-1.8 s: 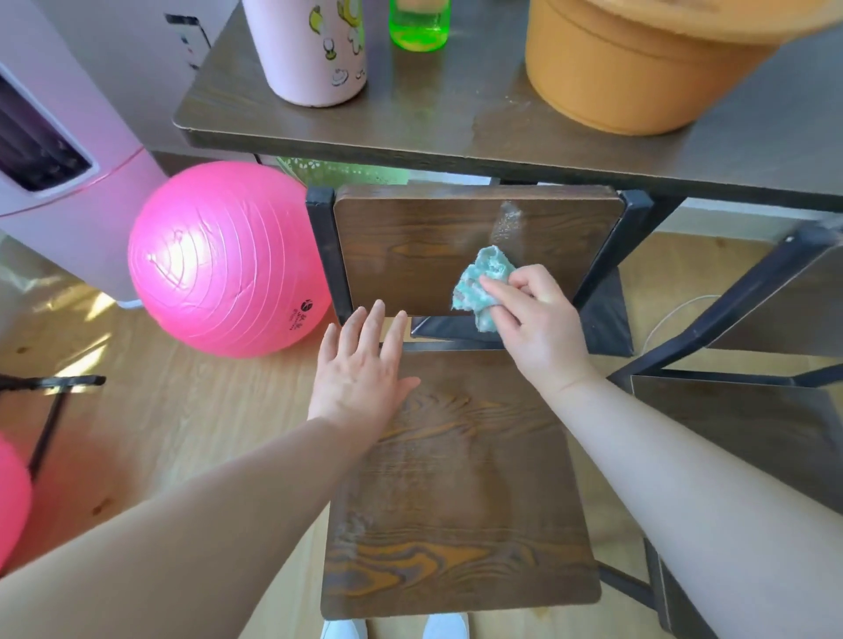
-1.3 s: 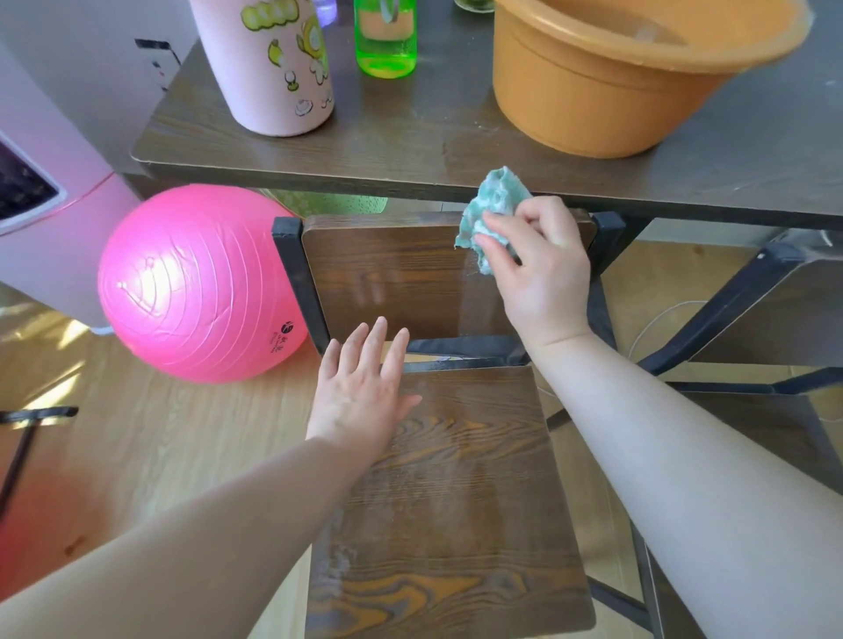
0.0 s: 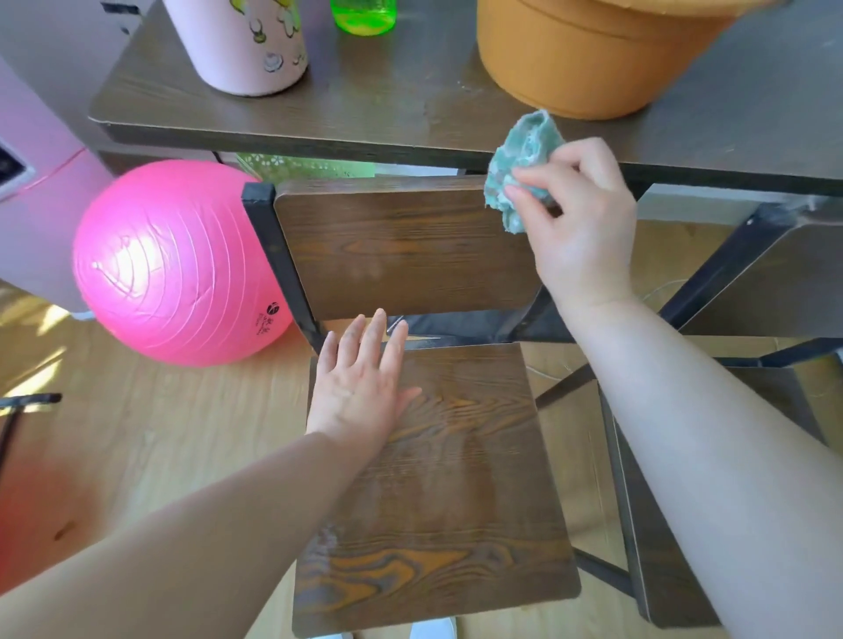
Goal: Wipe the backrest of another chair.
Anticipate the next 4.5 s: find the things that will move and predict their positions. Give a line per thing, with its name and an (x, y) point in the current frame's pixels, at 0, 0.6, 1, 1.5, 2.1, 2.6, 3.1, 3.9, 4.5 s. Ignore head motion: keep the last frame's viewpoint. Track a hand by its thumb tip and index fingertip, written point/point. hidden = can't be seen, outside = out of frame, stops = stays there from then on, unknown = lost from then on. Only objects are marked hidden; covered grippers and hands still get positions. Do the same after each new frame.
crumpled teal cleaning cloth: (519, 165) (490, 311) (536, 287) (573, 216) (508, 342) (459, 210) (414, 249) (442, 340) (570, 189)
left hand: (420, 378)/(398, 313) (418, 387)/(399, 330) (434, 382)/(418, 320) (470, 354)/(457, 290) (426, 391)/(409, 335) (410, 339)/(387, 270) (374, 364)/(353, 299) (364, 375)/(345, 299) (390, 307)/(372, 240)
right hand: (519, 185)/(525, 179) (493, 323)/(497, 320) (534, 303)/(538, 297) (568, 228)/(575, 224) (507, 339)/(514, 333) (460, 228)/(467, 218) (420, 257)/(424, 256) (441, 341)/(461, 325) (583, 173)/(591, 155)

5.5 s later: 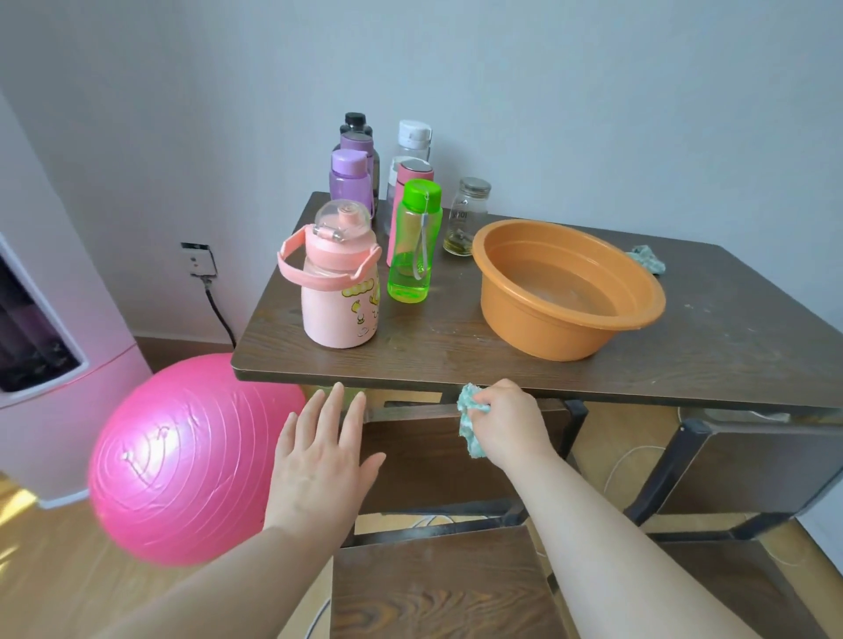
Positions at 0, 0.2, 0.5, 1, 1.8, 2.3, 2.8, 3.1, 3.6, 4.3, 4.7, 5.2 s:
crumpled teal cleaning cloth: (470, 419) (431, 421) (369, 426) (329, 438) (488, 583) (507, 601) (509, 591) (498, 585) (498, 586) (484, 556) (473, 524) (465, 526)
left hand: (375, 456)/(350, 402) (348, 456)/(321, 404) (303, 448)/(273, 394) (293, 480)/(263, 423) (427, 565)/(401, 510) (452, 588)/(424, 544) (453, 591)/(424, 552) (442, 580)/(413, 544) (442, 580)/(414, 542) (434, 578)/(407, 540) (425, 567)/(399, 531) (426, 569)/(401, 532)
right hand: (472, 408)/(482, 389) (433, 410)/(447, 387) (375, 397)/(383, 391) (330, 437)/(329, 426) (498, 571)/(493, 563) (501, 611)/(513, 598) (506, 599)/(511, 580) (501, 577)/(490, 560) (512, 577)/(499, 563) (495, 557)/(489, 545) (484, 518)/(470, 514) (467, 523)/(466, 519)

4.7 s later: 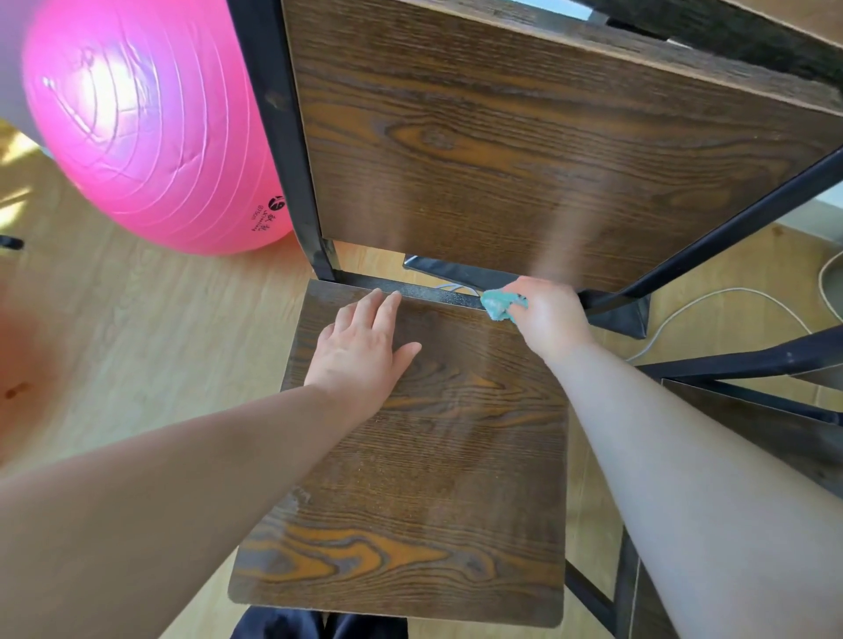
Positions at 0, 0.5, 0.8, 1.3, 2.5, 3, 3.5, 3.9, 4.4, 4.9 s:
crumpled teal cleaning cloth: (499, 304) (487, 304) (484, 301) (484, 302) (331, 286) (318, 320) (446, 338) (505, 326) (409, 318) (285, 339)
left hand: (414, 333)/(392, 282) (415, 336)/(395, 285) (407, 337)/(387, 285) (399, 333)/(383, 286) (309, 328)/(289, 283) (293, 348)/(274, 297) (302, 362)/(280, 309) (308, 357)/(286, 303) (290, 355)/(268, 299) (254, 365)/(232, 307)
right hand: (517, 302)/(499, 293) (492, 302)/(492, 297) (487, 298)/(482, 293) (490, 294)/(484, 289) (334, 277)/(324, 290) (323, 313)/(319, 307) (463, 326)/(463, 318) (511, 321)/(520, 317) (411, 331)/(422, 306) (292, 346)/(290, 325)

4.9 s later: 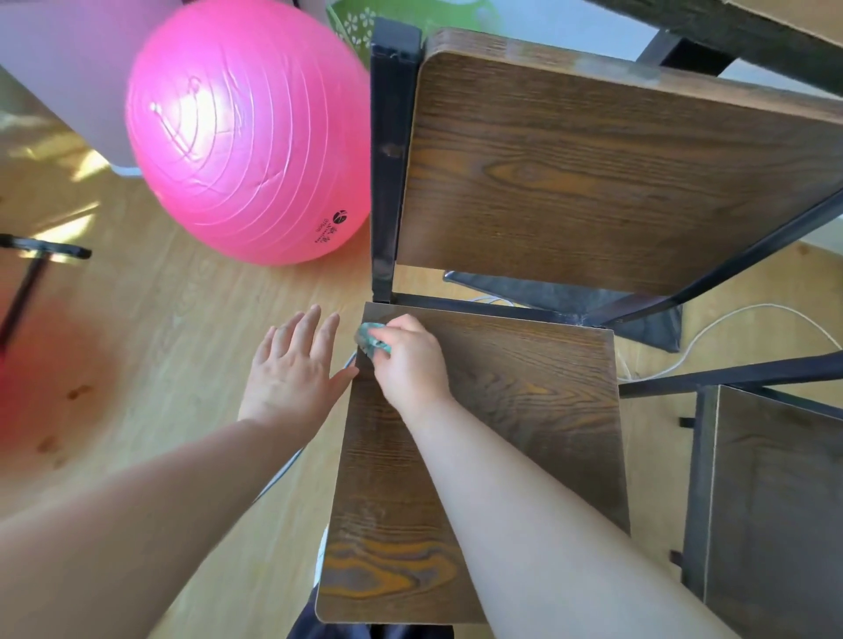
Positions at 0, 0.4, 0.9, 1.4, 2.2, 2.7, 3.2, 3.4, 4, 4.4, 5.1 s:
crumpled teal cleaning cloth: (370, 340) (398, 320) (380, 393) (390, 590) (536, 381) (425, 446) (546, 443) (620, 395) (531, 467) (498, 527) (491, 530)
left hand: (354, 361)/(329, 309) (344, 365)/(322, 310) (338, 396)/(319, 338) (370, 435)/(356, 372) (406, 411)/(390, 356) (391, 460)/(378, 402) (450, 466)/(442, 407) (497, 419)/(488, 365) (483, 437)/(478, 385) (466, 442)/(460, 390) (448, 473)/(452, 421)
right hand: (378, 346)/(374, 327) (413, 318)/(399, 301) (396, 400)/(376, 387) (412, 613)/(386, 595) (521, 383)/(539, 378) (443, 466)/(431, 454) (554, 453)/(548, 434) (633, 395)/(625, 380) (543, 490)/(536, 469) (514, 536)/(501, 517) (503, 549)/(494, 526)

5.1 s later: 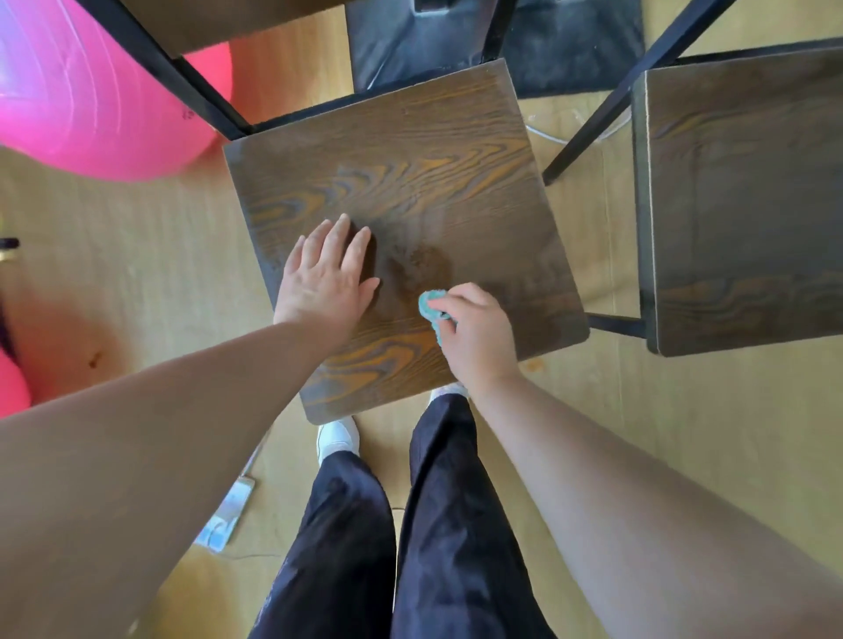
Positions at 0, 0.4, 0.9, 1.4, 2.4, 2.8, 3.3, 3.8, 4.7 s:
crumpled teal cleaning cloth: (432, 308) (439, 342) (547, 322) (415, 345) (337, 452) (431, 358) hidden hidden hidden
left hand: (370, 275)/(357, 227) (345, 305)/(335, 249) (323, 313)/(311, 260) (291, 320)/(278, 267) (278, 336)/(264, 269) (184, 270)/(138, 70) unknown
right hand: (447, 320)/(434, 305) (455, 352)/(441, 331) (557, 329)/(552, 308) (426, 352)/(417, 331) (345, 447)/(332, 432) (454, 363)/(442, 325) unknown

